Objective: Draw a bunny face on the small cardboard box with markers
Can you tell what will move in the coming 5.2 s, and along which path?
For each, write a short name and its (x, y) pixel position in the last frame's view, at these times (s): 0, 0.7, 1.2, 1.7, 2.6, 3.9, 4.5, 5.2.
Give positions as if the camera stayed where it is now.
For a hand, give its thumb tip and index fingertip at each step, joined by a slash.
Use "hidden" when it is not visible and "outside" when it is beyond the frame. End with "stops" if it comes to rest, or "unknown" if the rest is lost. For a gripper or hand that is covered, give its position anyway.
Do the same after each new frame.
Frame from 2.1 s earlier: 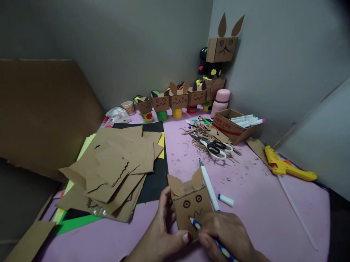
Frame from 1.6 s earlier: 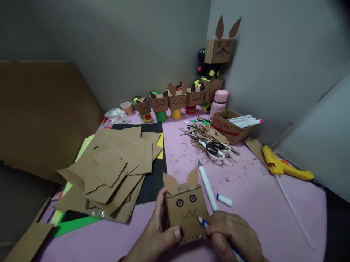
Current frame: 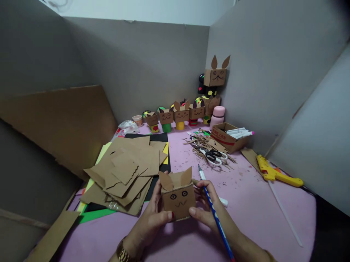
small cardboard bunny box: (178, 199) (177, 195) (177, 194) (178, 197) (179, 197) (171, 186) (167, 184) (170, 186)
blue dotted pencil: (218, 222) (216, 213) (216, 210) (219, 215) (211, 222) (207, 215) (206, 217) (206, 220)
left hand: (174, 211)/(167, 174) (172, 204)/(165, 174) (167, 206)/(166, 176) (170, 208)/(165, 174) (169, 205)/(171, 178) (177, 201)/(154, 173) (173, 197)/(151, 174) (176, 202)/(154, 174)
right hand: (190, 209)/(198, 190) (192, 207)/(197, 186) (193, 206)/(197, 187) (194, 206)/(197, 188) (185, 217)/(197, 191) (190, 214)/(195, 193) (192, 216)/(192, 194) (193, 214)/(191, 196)

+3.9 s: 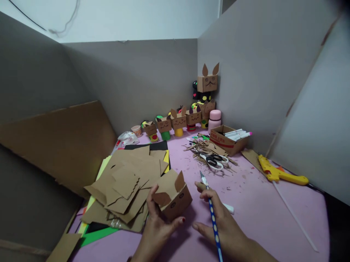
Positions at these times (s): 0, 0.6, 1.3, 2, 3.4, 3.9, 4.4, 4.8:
small cardboard bunny box: (174, 197) (170, 195) (173, 197) (178, 202) (178, 198) (181, 207) (187, 210) (186, 211)
blue dotted pencil: (214, 226) (212, 228) (213, 231) stops
left hand: (181, 213)/(156, 185) (177, 209)/(154, 186) (180, 214)/(156, 186) (182, 218)/(159, 184) (183, 214)/(163, 182) (180, 221)/(167, 185) (183, 243)/(170, 187) (188, 241)/(172, 191)
right hand: (196, 226)/(200, 202) (198, 227)/(197, 204) (199, 225)/(196, 206) (198, 227)/(198, 208) (199, 225)/(198, 209) (198, 227)/(202, 204) (195, 234)/(202, 208) (193, 235)/(200, 210)

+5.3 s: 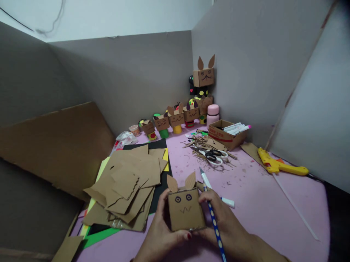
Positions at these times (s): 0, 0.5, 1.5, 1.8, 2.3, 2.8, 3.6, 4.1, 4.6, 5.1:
small cardboard bunny box: (185, 208) (185, 207) (178, 199) (177, 197) (181, 199) (183, 201) stops
blue dotted pencil: (216, 226) (218, 226) (216, 214) (239, 211) (237, 204) (224, 174) stops
left hand: (189, 236)/(172, 189) (174, 226)/(169, 185) unknown
right hand: (194, 232)/(200, 207) (194, 228)/(201, 207) (194, 221)/(200, 192) (219, 180)/(220, 173) (230, 179)/(223, 180) (226, 176)/(224, 181) (234, 169)/(225, 168) (227, 171)/(221, 170) (227, 175)/(223, 175) (227, 176)/(223, 175)

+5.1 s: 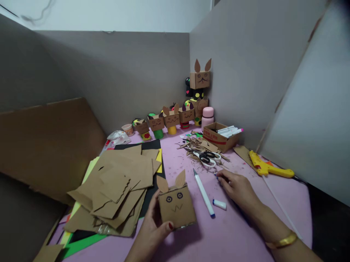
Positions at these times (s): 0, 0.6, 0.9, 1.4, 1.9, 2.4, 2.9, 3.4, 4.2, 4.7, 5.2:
small cardboard bunny box: (176, 206) (176, 205) (177, 207) (178, 209) (183, 210) (185, 211) stops
white marker with blue end: (204, 194) (204, 194) (204, 194) (219, 194) (216, 241) (212, 237) (209, 234) (207, 233) (207, 234) (207, 237) (206, 238)
left hand: (169, 221)/(163, 187) (170, 218)/(162, 188) (170, 221)/(163, 188) (172, 224)/(166, 189) (180, 230)/(167, 191) (183, 231)/(168, 190) (184, 233)/(169, 192) (185, 232)/(170, 191) stops
right hand: (220, 178)/(216, 178) (215, 185)/(206, 182) (204, 193)/(200, 197) (213, 190)/(208, 190) (206, 238)/(201, 233) (205, 235)/(197, 233) (200, 226)/(193, 230) (201, 224)/(194, 228) (201, 226)/(193, 231) (201, 227)/(193, 234) (200, 230)/(192, 237)

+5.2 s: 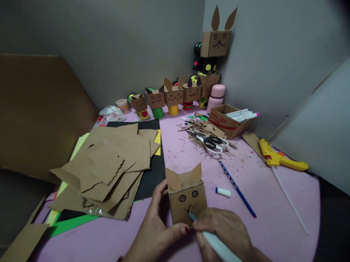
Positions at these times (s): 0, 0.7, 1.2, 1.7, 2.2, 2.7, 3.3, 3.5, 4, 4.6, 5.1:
white marker with blue end: (215, 242) (214, 243) (214, 243) (223, 245) (223, 242) (220, 241) (219, 240) (220, 240) (221, 241) (222, 242) (225, 241)
left hand: (188, 228)/(170, 176) (188, 230)/(170, 175) (188, 230)/(169, 176) (183, 225)/(168, 175) (182, 224)/(168, 176) (184, 227)/(171, 177) (183, 227)/(171, 178) (183, 226)/(171, 178) (183, 226)/(170, 176) (183, 229)/(170, 179) (182, 225)/(169, 177)
right hand: (204, 226)/(195, 235) (200, 228)/(193, 235) (198, 227)/(189, 234) (211, 230)/(203, 237) (208, 224)/(200, 230) (208, 224)/(198, 228) (207, 223)/(198, 228) (208, 222)/(199, 228) (209, 223)/(200, 232) (211, 224)/(201, 233) (211, 222)/(203, 231)

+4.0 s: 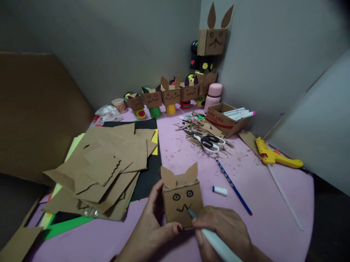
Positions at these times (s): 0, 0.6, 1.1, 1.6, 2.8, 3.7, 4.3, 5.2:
white marker with blue end: (215, 240) (217, 241) (220, 240) (221, 240) (226, 239) (212, 243) (212, 243) (209, 245)
left hand: (178, 226)/(167, 176) (178, 229)/(166, 179) (178, 225)/(166, 177) (177, 227)/(167, 178) (178, 228)/(167, 178) (182, 232)/(169, 180) stops
right hand: (204, 223)/(195, 232) (206, 223)/(196, 233) (207, 222)/(198, 231) (209, 219)/(199, 227) (212, 221)/(204, 229) (202, 225)/(194, 234) (204, 226)/(195, 234) (198, 229)/(192, 240)

